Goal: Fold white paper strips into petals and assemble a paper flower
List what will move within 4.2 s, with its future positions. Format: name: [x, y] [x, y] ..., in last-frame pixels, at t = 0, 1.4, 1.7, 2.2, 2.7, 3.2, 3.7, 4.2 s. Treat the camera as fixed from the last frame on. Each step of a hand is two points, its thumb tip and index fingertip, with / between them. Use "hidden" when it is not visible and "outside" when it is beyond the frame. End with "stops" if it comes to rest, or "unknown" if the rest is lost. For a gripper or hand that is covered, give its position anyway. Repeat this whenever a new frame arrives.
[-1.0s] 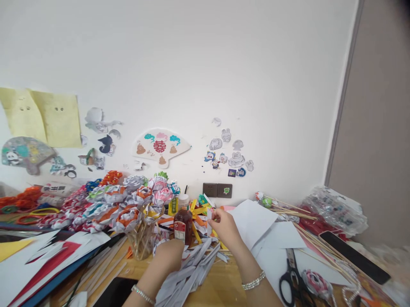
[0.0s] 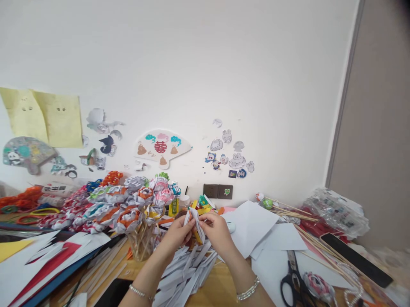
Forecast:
left hand: [200, 218]/[194, 228] [195, 210]/[191, 204] [195, 210]/[190, 204] [193, 209]/[190, 204] [193, 211]/[190, 205] [192, 210]/[193, 213] [191, 210]/[190, 214] [194, 212]/[190, 219]
right hand: [201, 223]/[196, 220] [195, 232]/[189, 213] [194, 231]/[189, 213] [194, 231]/[189, 212] [194, 230]/[191, 212] [196, 230]/[193, 213] [213, 225]/[208, 220] [214, 239]/[209, 241]

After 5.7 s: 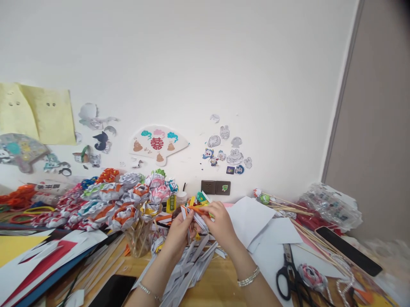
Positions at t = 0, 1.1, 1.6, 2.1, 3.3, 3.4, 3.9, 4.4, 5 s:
bundle of folded white and orange paper strips: [190, 214] [189, 212] [188, 211] [186, 212] [181, 210] [182, 210] [189, 211] [189, 211] [192, 212]
left hand: [197, 210]/[197, 213] [199, 209]/[197, 215] [197, 207]/[195, 215] [194, 207]/[189, 215] [190, 206]/[187, 213] [191, 206]/[188, 214] [198, 207]/[195, 214] stops
right hand: [204, 214]/[198, 211] [200, 214]/[195, 218] [199, 215]/[194, 211] [205, 212]/[199, 214] [209, 222]/[208, 225] [209, 214]/[207, 217] [198, 213]/[195, 213] [199, 214]/[193, 214] [202, 215]/[197, 216]

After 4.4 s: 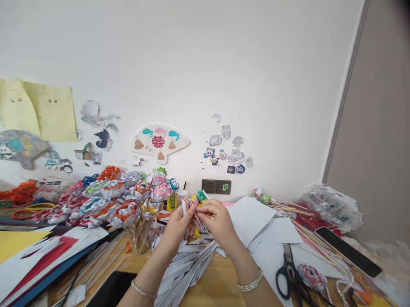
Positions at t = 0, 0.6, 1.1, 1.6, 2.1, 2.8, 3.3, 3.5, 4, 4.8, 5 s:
bundle of folded white and orange paper strips: [190, 209] [193, 211] [193, 209] [190, 210] [190, 211] [181, 209] stops
left hand: [198, 205]/[197, 212] [200, 207]/[199, 213] [199, 208]/[198, 215] [196, 206]/[196, 213] [198, 207]/[194, 213] [191, 204]/[186, 212] stops
right hand: [200, 212]/[194, 213] [203, 214]/[198, 214] [207, 212]/[204, 217] [206, 212]/[200, 213] [207, 211]/[204, 215] [215, 240]/[207, 240] [198, 229]/[195, 225] [197, 224]/[195, 219] [205, 216]/[203, 215] [214, 208]/[209, 203] [198, 226]/[195, 224]

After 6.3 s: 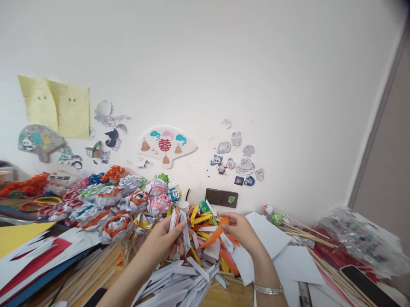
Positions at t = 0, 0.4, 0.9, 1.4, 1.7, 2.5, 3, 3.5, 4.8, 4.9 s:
bundle of folded white and orange paper strips: [180, 223] [188, 227] [197, 236] [192, 230] [190, 230] [183, 225] [184, 226] [181, 225] [175, 220] [175, 220]
folded orange paper strip: [215, 235] [214, 227] [206, 232] [202, 230] [201, 229] [195, 233] [195, 234] [192, 236] [185, 231] [184, 232]
left hand: [189, 220]/[186, 230] [198, 228]/[194, 233] [211, 241]/[206, 246] [205, 234]/[197, 242] [202, 233]/[196, 241] [196, 221]/[189, 232] [198, 223]/[192, 235] [193, 218]/[191, 231] [186, 213]/[187, 223] [186, 213]/[187, 223]
right hand: [224, 227]/[218, 217] [223, 228]/[221, 222] [211, 230]/[207, 223] [204, 228]/[205, 229] [203, 229]/[202, 232] [202, 235]/[193, 235] [199, 233]/[193, 243] [197, 241]/[189, 235] [197, 271]/[194, 266] [198, 271]/[194, 266]

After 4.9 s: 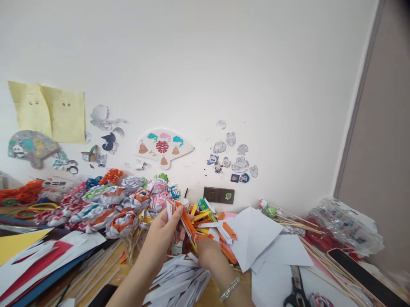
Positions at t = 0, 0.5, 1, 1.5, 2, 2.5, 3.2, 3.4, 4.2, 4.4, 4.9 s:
bundle of folded white and orange paper strips: [177, 213] [178, 214] [178, 213] [175, 212] [172, 209] [172, 212] [169, 215] [170, 218] [167, 210] [169, 212] [175, 214]
folded white paper strip: hidden [199, 210] [187, 219] [184, 220] hidden hidden hidden hidden hidden hidden hidden
left hand: [187, 206]/[188, 216] [187, 206]/[187, 217] [190, 207]/[185, 221] [182, 205]/[183, 217] [174, 202]/[178, 212] [170, 204]/[179, 205] [166, 205]/[181, 201] [168, 205]/[179, 209] [179, 203]/[183, 212] [181, 205]/[183, 216] [192, 210]/[188, 229]
right hand: [200, 264]/[195, 259] [206, 218]/[203, 220] [192, 222]/[184, 229] [190, 230]/[189, 220] [191, 224]/[184, 216] [192, 225]/[183, 223] [186, 229]/[175, 227] [183, 230]/[170, 232] [177, 236]/[170, 235] [179, 237]/[172, 238] [198, 231]/[193, 237]

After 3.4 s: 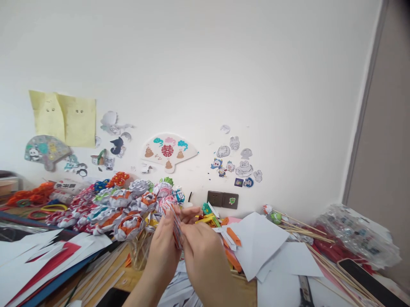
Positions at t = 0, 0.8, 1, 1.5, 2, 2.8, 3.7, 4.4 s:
bundle of folded white and orange paper strips: [176, 222] [172, 213] [174, 215] [180, 217] [190, 233] [188, 231] [184, 236] [183, 227]
left hand: [175, 208]/[184, 212] [185, 207]/[188, 216] [186, 209]/[188, 220] [197, 214]/[193, 233] [205, 239]/[197, 251] [190, 238]/[192, 246] [180, 243]/[184, 253] [183, 233]/[187, 238]
right hand: [189, 234]/[175, 235] [182, 240]/[175, 239] [183, 241]/[177, 242] [203, 235]/[198, 241] [197, 266]/[188, 261] [196, 249]/[193, 252] [183, 293]/[179, 288] [209, 243]/[205, 250]

